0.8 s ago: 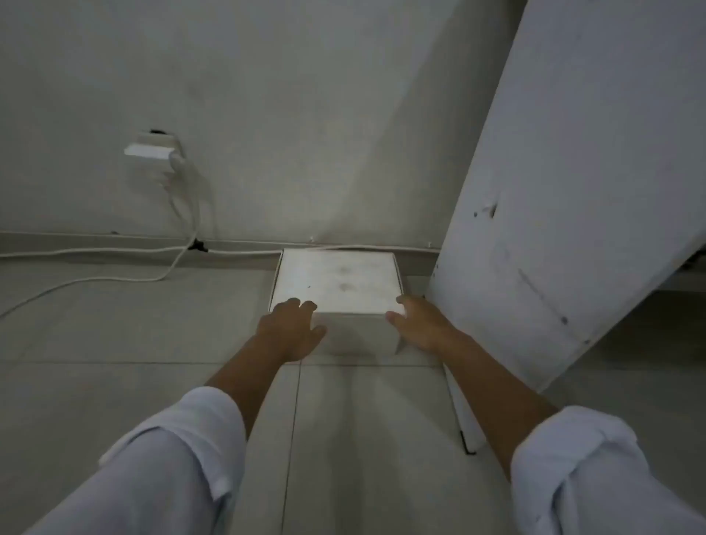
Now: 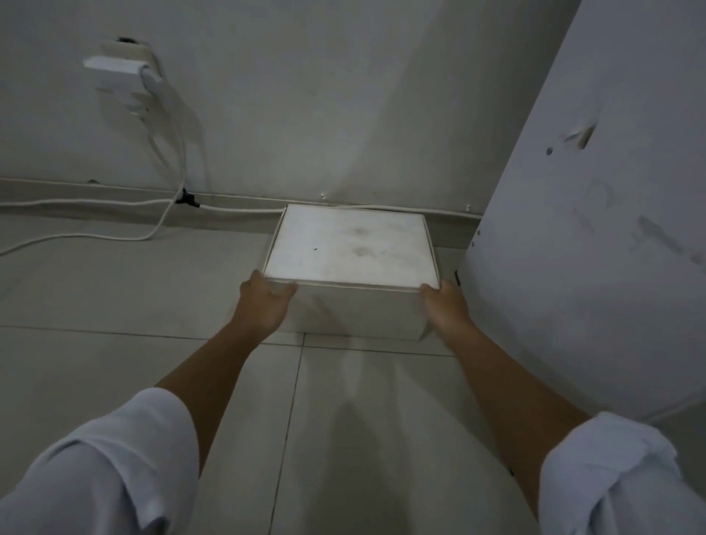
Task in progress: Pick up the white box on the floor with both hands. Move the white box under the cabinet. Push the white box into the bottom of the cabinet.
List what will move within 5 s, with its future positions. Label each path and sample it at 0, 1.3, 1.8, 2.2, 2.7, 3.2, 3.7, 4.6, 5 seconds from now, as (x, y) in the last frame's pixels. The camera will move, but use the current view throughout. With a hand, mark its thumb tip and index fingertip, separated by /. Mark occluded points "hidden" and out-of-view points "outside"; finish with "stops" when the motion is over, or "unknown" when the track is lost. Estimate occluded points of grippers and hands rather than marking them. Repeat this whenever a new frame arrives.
white box: (351, 268) (321, 345) (302, 458) outside outside outside outside outside outside
left hand: (295, 281)/(265, 277) (222, 355)/(219, 353) (168, 447)/(172, 428) outside outside outside outside outside/(624, 521) outside
right hand: (425, 284)/(435, 286) (403, 327)/(428, 335) (408, 462)/(480, 444) outside outside outside outside outside outside

